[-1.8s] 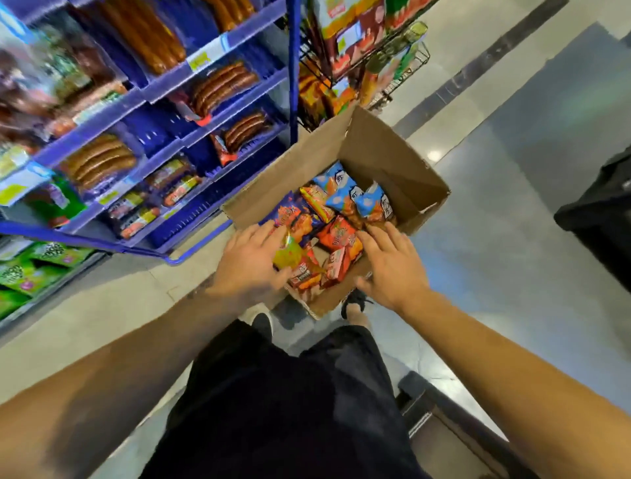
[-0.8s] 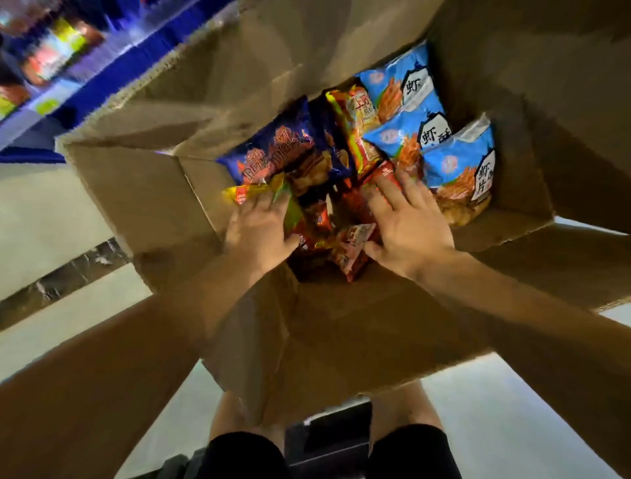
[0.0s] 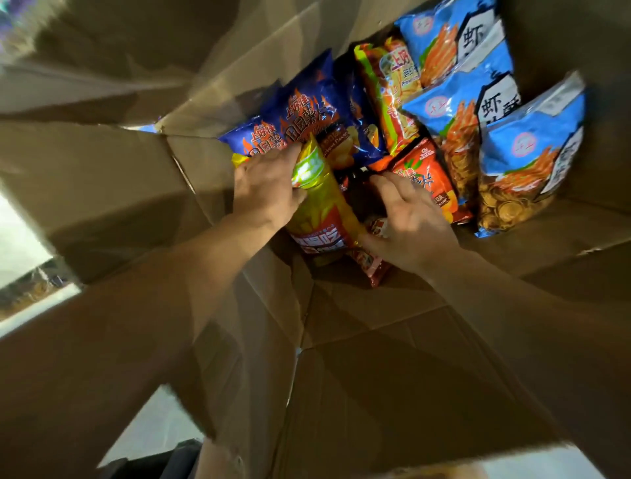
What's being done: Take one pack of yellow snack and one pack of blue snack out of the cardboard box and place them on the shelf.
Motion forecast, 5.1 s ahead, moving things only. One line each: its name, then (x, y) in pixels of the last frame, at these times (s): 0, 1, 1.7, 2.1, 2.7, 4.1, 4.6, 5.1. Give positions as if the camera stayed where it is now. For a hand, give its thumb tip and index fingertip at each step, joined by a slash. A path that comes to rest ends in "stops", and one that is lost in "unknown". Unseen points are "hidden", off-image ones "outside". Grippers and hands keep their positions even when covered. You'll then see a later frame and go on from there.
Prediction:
yellow snack bag: (314, 202) (442, 136) (398, 155) (350, 171) hidden outside outside outside
blue shrimp chip bag: (527, 163) (527, 163) (501, 160) (588, 157) hidden outside outside outside
left hand: (304, 193)/(295, 146) (444, 157)/(414, 128) (422, 162)/(394, 147) (392, 186)/(334, 161) unknown
right hand: (357, 235)/(374, 176) (489, 177)/(509, 143) (500, 177)/(539, 147) (557, 160)/outside unknown

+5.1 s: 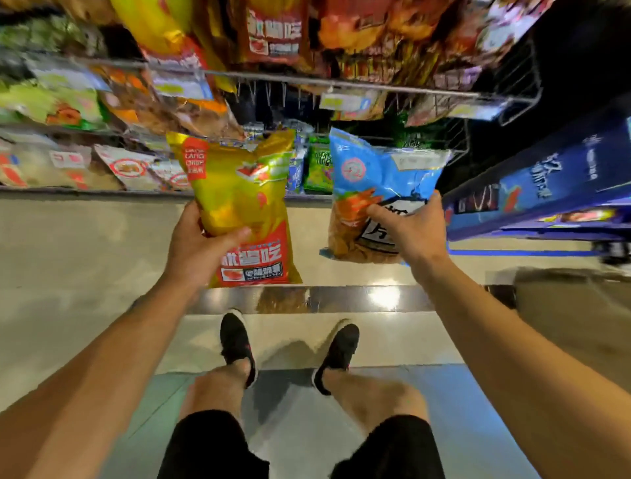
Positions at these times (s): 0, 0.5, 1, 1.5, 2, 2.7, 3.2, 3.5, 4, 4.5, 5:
yellow snack bag: (242, 209) (256, 176) (248, 118) (224, 33) (267, 3) (280, 25) (275, 21) (265, 24) stops
blue shrimp chip bag: (382, 198) (345, 188) (360, 153) (363, 128) (354, 127) (340, 131) (337, 133) (335, 139) (294, 122) (151, 131) outside
left hand: (251, 235)/(230, 206) (258, 202)/(241, 179) (255, 155)/(222, 116) (246, 99)/(187, 46) (274, 60)/outside (288, 50)/outside (278, 6)/outside (271, 62)/(260, 18) (292, 144)/(266, 104) (111, 158)/(73, 125) outside
right hand: (372, 208)/(405, 189) (333, 194)/(358, 177) (348, 157)/(383, 136) (356, 128)/(393, 108) (346, 127)/(381, 111) (331, 131)/(363, 111) (330, 135)/(360, 112) (325, 143)/(357, 116) (295, 131)/(312, 88) (156, 148)/(159, 111) outside

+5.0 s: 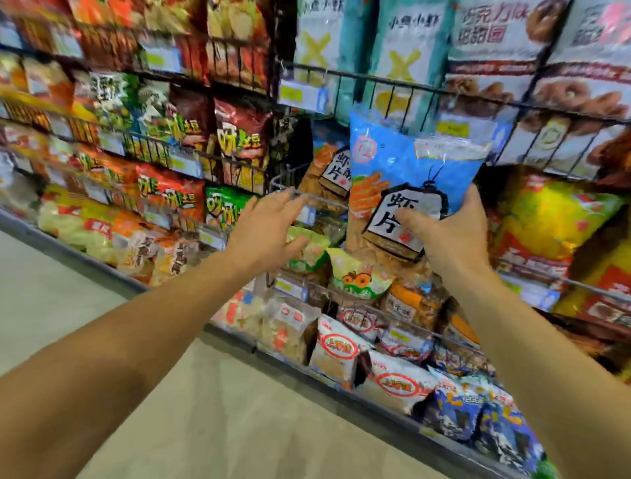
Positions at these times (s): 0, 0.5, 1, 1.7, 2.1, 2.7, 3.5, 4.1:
blue shrimp chip bag: (406, 196) (354, 127) (324, 136) (313, 153) (318, 166) (307, 161) (306, 163) (312, 120)
left hand: (310, 234)/(304, 189) (281, 212)/(282, 173) (287, 211)/(287, 178) (297, 222)/(285, 181) (297, 222)/(285, 180) (297, 225)/(284, 181) (293, 225)/(284, 182) (283, 167)/(274, 135)
right hand: (396, 208)/(435, 178) (335, 131)/(403, 102) (319, 153)/(360, 124) (305, 164)/(352, 142) (314, 165)/(336, 173) (301, 172)/(309, 146) (306, 173)/(314, 140) (315, 176)/(333, 135)

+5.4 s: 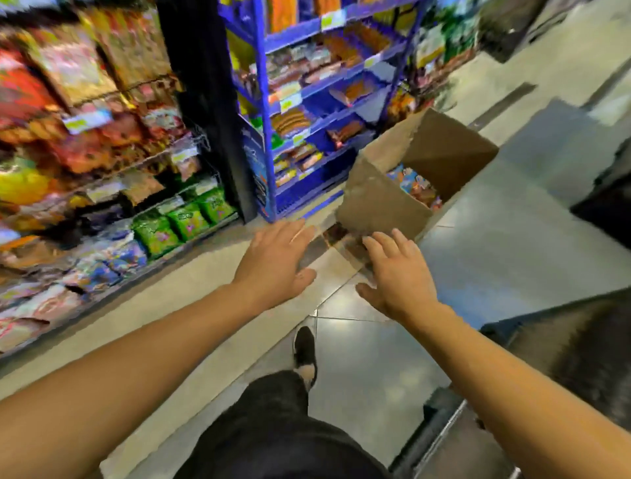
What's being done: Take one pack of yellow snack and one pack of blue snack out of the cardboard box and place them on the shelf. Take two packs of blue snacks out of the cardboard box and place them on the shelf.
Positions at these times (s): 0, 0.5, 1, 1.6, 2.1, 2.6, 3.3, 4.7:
blue shrimp chip bag: (414, 184) (414, 184) (414, 184) (414, 184) (414, 184) (414, 184) (409, 184) (451, 144)
blue shrimp chip bag: (398, 174) (398, 174) (398, 174) (398, 174) (398, 174) (398, 174) (398, 174) (481, 123)
left hand: (313, 272)/(309, 230) (461, 174)/(459, 144) (507, 146)/(488, 133) (486, 120)/(464, 118) (460, 143)/(441, 142) (426, 187)/(410, 183) (412, 182)/(400, 186) (456, 139)/(445, 140)
right hand: (353, 282)/(363, 235) (486, 196)/(499, 164) (535, 153)/(534, 129) (506, 118)/(493, 104) (475, 140)/(460, 134) (432, 184)/(422, 175) (420, 185)/(412, 177) (482, 126)/(478, 119)

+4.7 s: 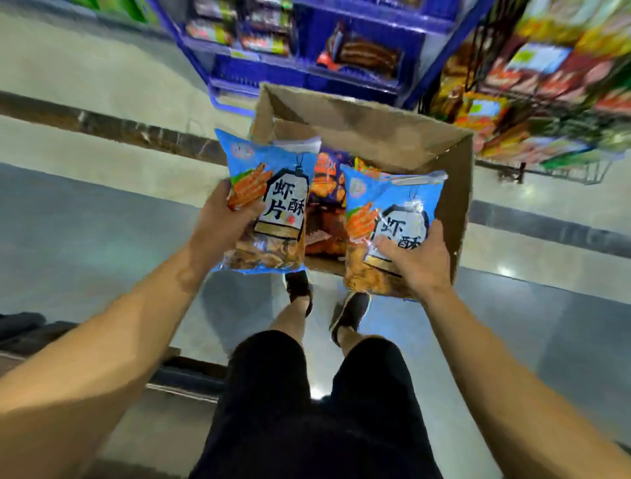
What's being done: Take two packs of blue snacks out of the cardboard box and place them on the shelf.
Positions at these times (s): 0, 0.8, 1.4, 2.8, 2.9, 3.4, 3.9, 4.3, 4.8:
blue shrimp chip bag: (268, 202) outside outside outside outside outside outside outside outside
blue shrimp chip bag: (388, 232) (128, 276) outside outside outside outside outside outside outside
left hand: (267, 203)/(253, 185) outside outside outside outside outside outside outside outside
right hand: (376, 237)/(409, 223) (80, 311)/(119, 243) outside outside outside outside outside outside outside

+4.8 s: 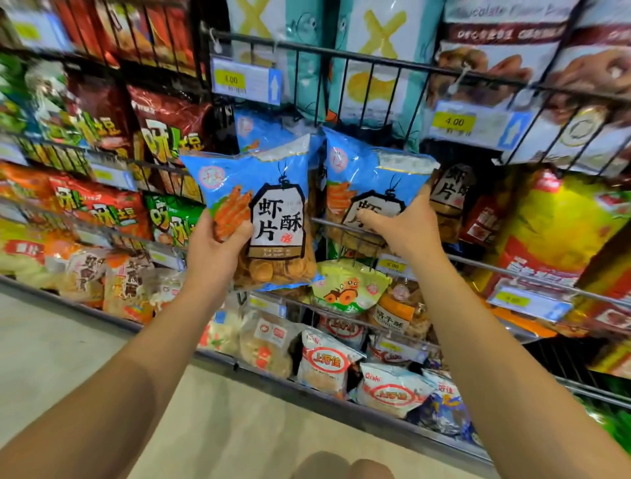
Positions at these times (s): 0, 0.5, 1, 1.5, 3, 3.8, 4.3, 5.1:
blue shrimp chip bag: (262, 215) (253, 219) (252, 223) (271, 234) (452, 220) (448, 211) (452, 211) outside
blue shrimp chip bag: (373, 190) (371, 191) (358, 187) (358, 192) stops
left hand: (249, 220)/(240, 206) (241, 224)/(229, 206) (240, 230)/(227, 210) (254, 242)/(242, 219) (361, 273)/(360, 222) (358, 279)/(359, 223) (356, 280)/(359, 224) outside/(516, 109)
right hand: (360, 204)/(408, 177) (367, 199)/(386, 184) (357, 187)/(402, 168) (370, 197)/(408, 183) (456, 227)/(513, 206) (456, 213)/(514, 196) (454, 225)/(512, 207) outside

